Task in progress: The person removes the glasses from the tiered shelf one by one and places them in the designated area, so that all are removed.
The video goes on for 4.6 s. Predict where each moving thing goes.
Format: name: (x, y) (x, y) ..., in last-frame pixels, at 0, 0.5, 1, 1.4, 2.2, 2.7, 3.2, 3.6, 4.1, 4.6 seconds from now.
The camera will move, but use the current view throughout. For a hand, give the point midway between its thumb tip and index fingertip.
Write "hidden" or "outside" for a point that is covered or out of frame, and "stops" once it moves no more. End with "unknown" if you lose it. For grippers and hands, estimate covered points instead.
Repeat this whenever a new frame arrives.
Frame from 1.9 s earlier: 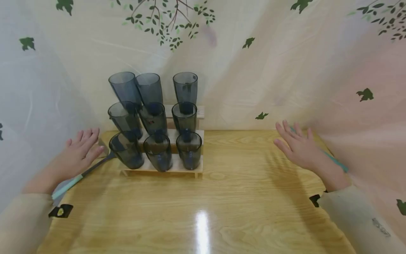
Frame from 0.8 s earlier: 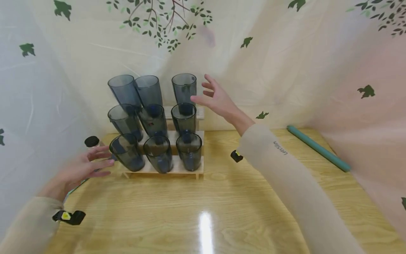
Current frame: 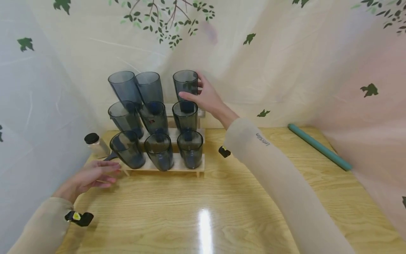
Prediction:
smoky blue drinking glass: (187, 88) (185, 88) (185, 88) (185, 88) (207, 91) (255, 102) (291, 121) (296, 128) (293, 129) (293, 129)
right hand: (189, 81) (187, 83) (188, 84) (188, 84) (210, 84) (258, 95) (296, 115) (300, 124) (296, 125) (296, 125)

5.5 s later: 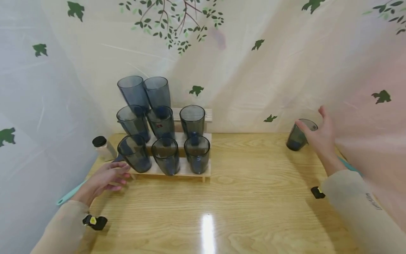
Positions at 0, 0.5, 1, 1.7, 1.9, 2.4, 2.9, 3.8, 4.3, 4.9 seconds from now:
smoky blue drinking glass: (158, 95) (158, 95) (158, 95) (158, 95) (158, 95) (158, 95) (158, 94) (210, 82) (257, 104) (271, 129)
right hand: (310, 114) (266, 96) (204, 83) (162, 85) (159, 88) (158, 88) (159, 87) (213, 74) (260, 99) (276, 122)

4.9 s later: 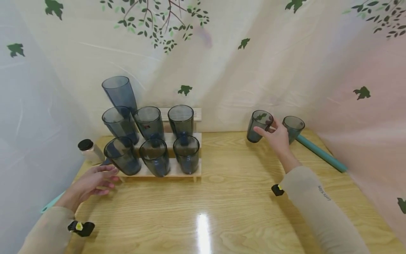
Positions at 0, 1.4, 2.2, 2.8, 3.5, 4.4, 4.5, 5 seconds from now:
right hand: (264, 120) (264, 127) (265, 127) (272, 105) (217, 69) (137, 77) (133, 78) (121, 85)

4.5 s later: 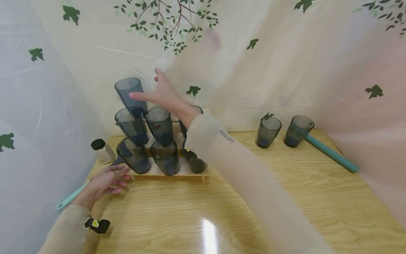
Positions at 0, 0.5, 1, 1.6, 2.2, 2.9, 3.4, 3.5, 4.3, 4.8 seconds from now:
smoky blue drinking glass: (131, 96) (131, 96) (131, 96) (132, 96) (134, 90) (203, 76) (243, 114) (243, 121) (237, 135) (236, 134)
right hand: (145, 80) (132, 86) (132, 86) (133, 87) (134, 80) (207, 65) (247, 107) (246, 114) (242, 130) (240, 129)

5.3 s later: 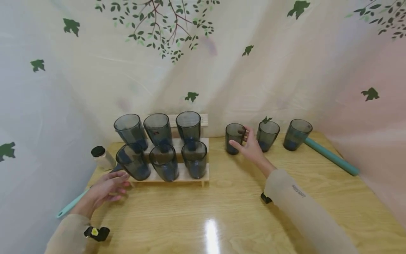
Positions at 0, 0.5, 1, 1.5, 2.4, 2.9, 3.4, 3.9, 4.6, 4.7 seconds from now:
smoky blue drinking glass: (189, 128) (189, 128) (189, 128) (189, 128) (187, 129) (187, 129) (197, 127) (235, 125) (296, 142) (298, 144)
right hand: (238, 133) (239, 130) (216, 120) (193, 120) (189, 122) (189, 122) (200, 118) (240, 116) (303, 133) (306, 137)

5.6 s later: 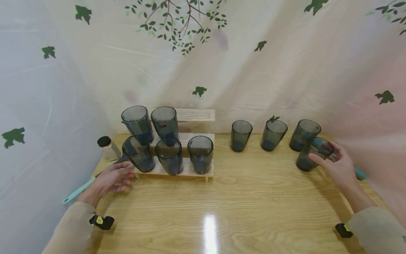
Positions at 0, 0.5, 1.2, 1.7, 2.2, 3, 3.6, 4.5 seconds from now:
right hand: (322, 147) (321, 149) (323, 147) (299, 135) (251, 120) (186, 104) (167, 109) (168, 118)

